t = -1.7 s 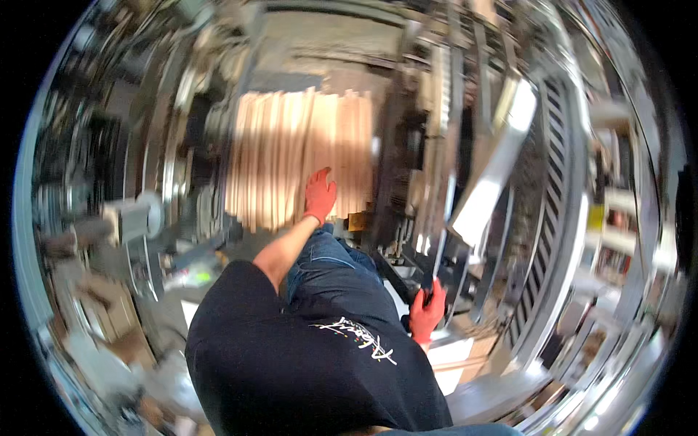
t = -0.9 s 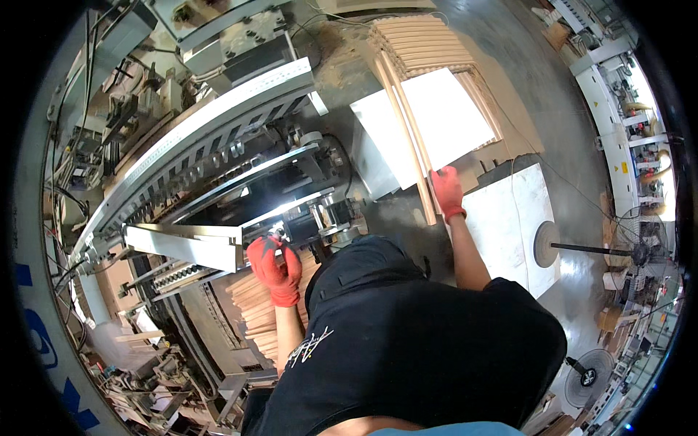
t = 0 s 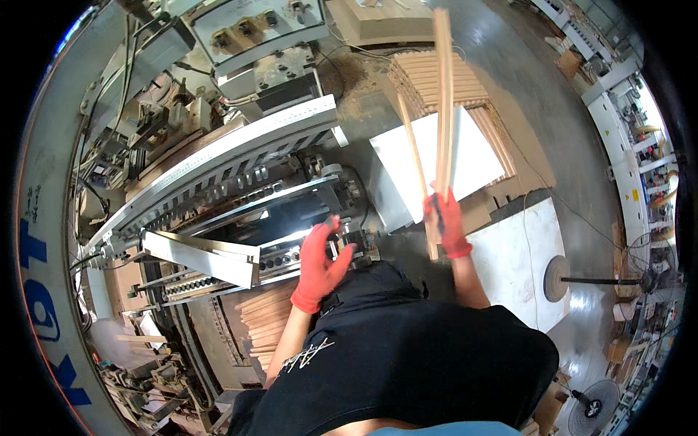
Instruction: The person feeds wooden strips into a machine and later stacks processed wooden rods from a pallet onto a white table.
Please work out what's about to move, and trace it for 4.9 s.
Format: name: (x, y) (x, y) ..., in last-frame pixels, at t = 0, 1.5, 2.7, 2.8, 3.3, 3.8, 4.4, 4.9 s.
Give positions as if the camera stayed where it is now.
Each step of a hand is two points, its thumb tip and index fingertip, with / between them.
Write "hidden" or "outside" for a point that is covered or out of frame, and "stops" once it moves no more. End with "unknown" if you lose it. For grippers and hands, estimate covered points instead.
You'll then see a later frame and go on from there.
white and wood jig board: (200, 257) (198, 254) (192, 254) (194, 252) (199, 252) (198, 215) (195, 207) (200, 211)
curved wooden strip: (445, 114) (204, 230) (196, 244) (203, 243) hidden hidden hidden hidden
left hand: (346, 248)/(332, 221) (215, 245)/(192, 258) (213, 245)/(194, 257) (212, 241)/(193, 254) (197, 253)/(189, 262) (201, 213)/(188, 224) (193, 205)/(181, 219) (177, 232)/(179, 241)
right hand: (436, 195)/(429, 187) (277, 222)/(267, 207) (252, 240)/(253, 231) (261, 245)/(263, 235) (252, 244)/(254, 229) (259, 186)/(264, 174) (255, 187)/(259, 190) (263, 190)/(266, 176)

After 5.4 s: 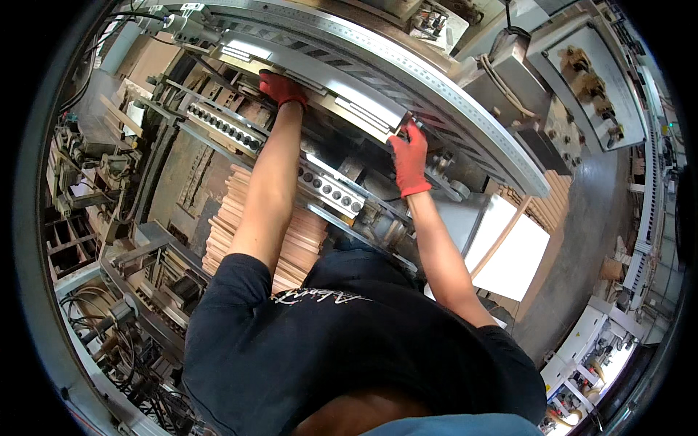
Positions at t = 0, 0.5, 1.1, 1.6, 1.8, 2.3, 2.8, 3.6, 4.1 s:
white and wood jig board: (316, 80) (316, 80) (312, 83) (311, 87) (309, 88) (307, 74) (314, 69) stops
right hand: (390, 139)/(401, 124) (388, 141)/(393, 140) (370, 147)/(391, 124) (382, 142)/(396, 119) (379, 144)/(392, 122) (381, 201)/(381, 188) (373, 211)/(373, 185) (381, 202)/(382, 191) (411, 154)/(405, 155)

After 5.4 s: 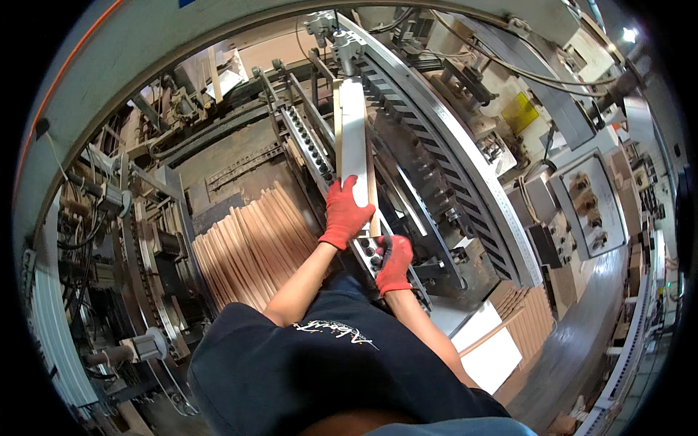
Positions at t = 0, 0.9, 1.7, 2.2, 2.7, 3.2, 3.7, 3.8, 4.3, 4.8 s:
white and wood jig board: (352, 150) (355, 155) (347, 168) stops
curved wooden strip: (370, 163) (388, 170) (342, 156) (340, 146) (243, 244) (232, 271) (227, 279) (219, 280) hidden hidden
left hand: (370, 205)/(354, 177) (369, 214)/(346, 180) (335, 192)/(380, 196) (381, 225)/(382, 217) (264, 277)/(258, 277) (256, 292)/(250, 298) (248, 295)/(236, 299) (234, 279)/(220, 283) (165, 210)/(134, 214) (271, 170)/(230, 140)
right hand: (389, 236)/(388, 238) (389, 236)/(402, 226) (397, 290)/(401, 274) (378, 276)/(393, 241) (387, 281)/(388, 261) (390, 280)/(393, 262) (393, 279)/(397, 262) (392, 279)/(396, 262) (397, 300)/(398, 289) (390, 303)/(392, 294)

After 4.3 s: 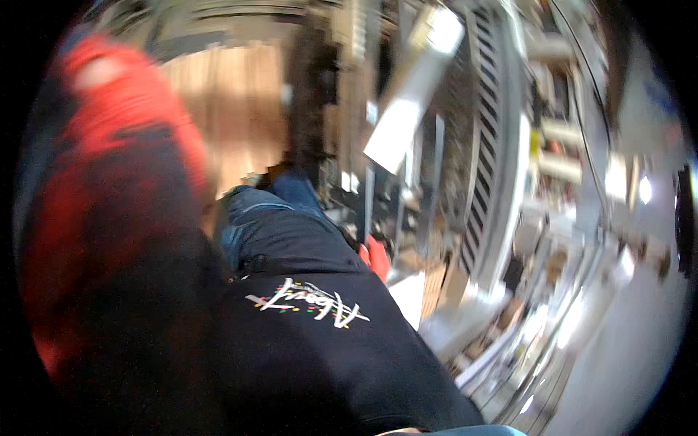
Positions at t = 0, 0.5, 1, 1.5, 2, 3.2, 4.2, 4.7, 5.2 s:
white and wood jig board: (414, 89) (414, 89) (414, 89) (414, 89) (414, 89) (418, 80) (419, 77) (432, 88) (452, 99)
curved wooden strip: (401, 308) (401, 308) (401, 308) (373, 303) (453, 312) (436, 121) (426, 93) hidden hidden
right hand: (362, 249)/(367, 238) (358, 250)/(363, 243) (386, 299)/(395, 303) (368, 300)/(376, 307) (462, 297)/(458, 299) (411, 197)/(429, 193) (410, 149)/(415, 148) (404, 165)/(406, 165) (450, 181)/(445, 180)

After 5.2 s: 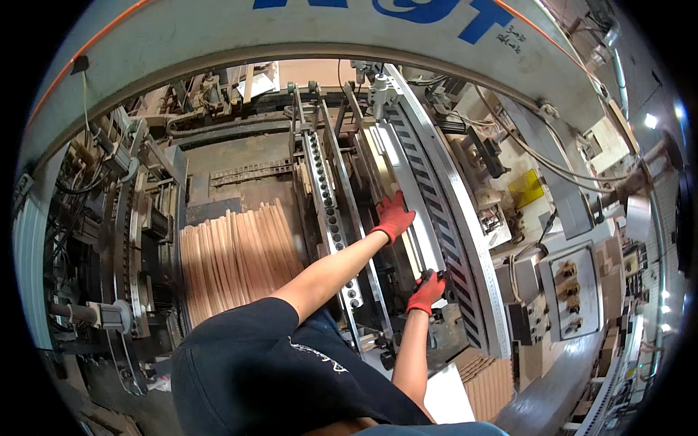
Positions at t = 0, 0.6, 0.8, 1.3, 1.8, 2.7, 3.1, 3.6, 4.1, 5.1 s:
white and wood jig board: (401, 197) (403, 191) (410, 195) (417, 205) (418, 205) (409, 195) (411, 196) (407, 198) (399, 212) (398, 202)
left hand: (412, 213)/(398, 191) (403, 196)/(386, 179) (411, 197)/(395, 177) (407, 192)/(392, 171) (402, 192)/(391, 173) (381, 172)/(377, 181) (381, 169)/(378, 177) (386, 178)/(377, 183) (378, 181)/(370, 181) (374, 172)/(367, 177)
right hand: (434, 268)/(431, 269) (429, 261)/(432, 259) (428, 265)/(427, 264) (428, 270)/(432, 270) (423, 269)/(424, 268) (424, 280)/(422, 278) (421, 283)/(430, 274) (376, 344)/(380, 337) (362, 334)/(368, 329) (414, 283)/(419, 279)

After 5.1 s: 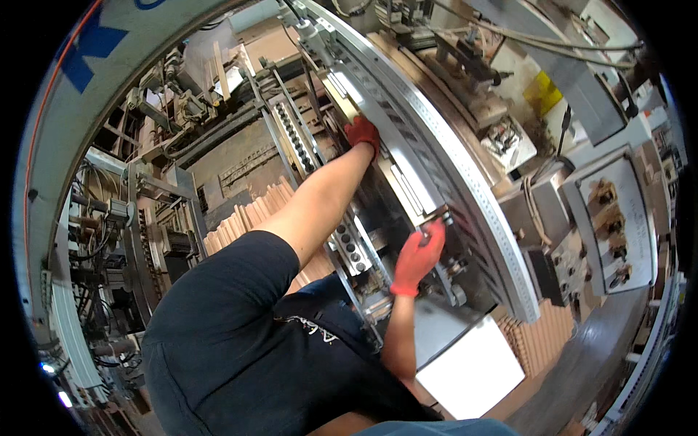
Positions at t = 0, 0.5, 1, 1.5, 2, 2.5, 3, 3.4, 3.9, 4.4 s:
white and wood jig board: (385, 143) (384, 141) (388, 139) (392, 139) (395, 137) (378, 130) (382, 138) (332, 155) stops
curved wooden strip: hidden hidden hidden hidden hidden hidden hidden hidden (345, 149) (362, 156)
left hand: (356, 117)/(354, 125) (342, 116)/(352, 135) (348, 115)/(361, 134) (354, 118)/(364, 136) (355, 117)/(364, 137) (342, 119)/(351, 124) (296, 215)/(303, 211) (342, 208)/(322, 179) (346, 218)/(327, 187) (346, 225)/(329, 192)
right hand: (416, 234)/(422, 227) (365, 254)/(371, 242) (370, 252)/(375, 240) (373, 252)/(378, 242) (374, 253)/(379, 242) (388, 232)/(393, 232) (425, 201)/(422, 207) (342, 228)/(337, 232) (358, 203)/(367, 199) (375, 200)/(381, 192)

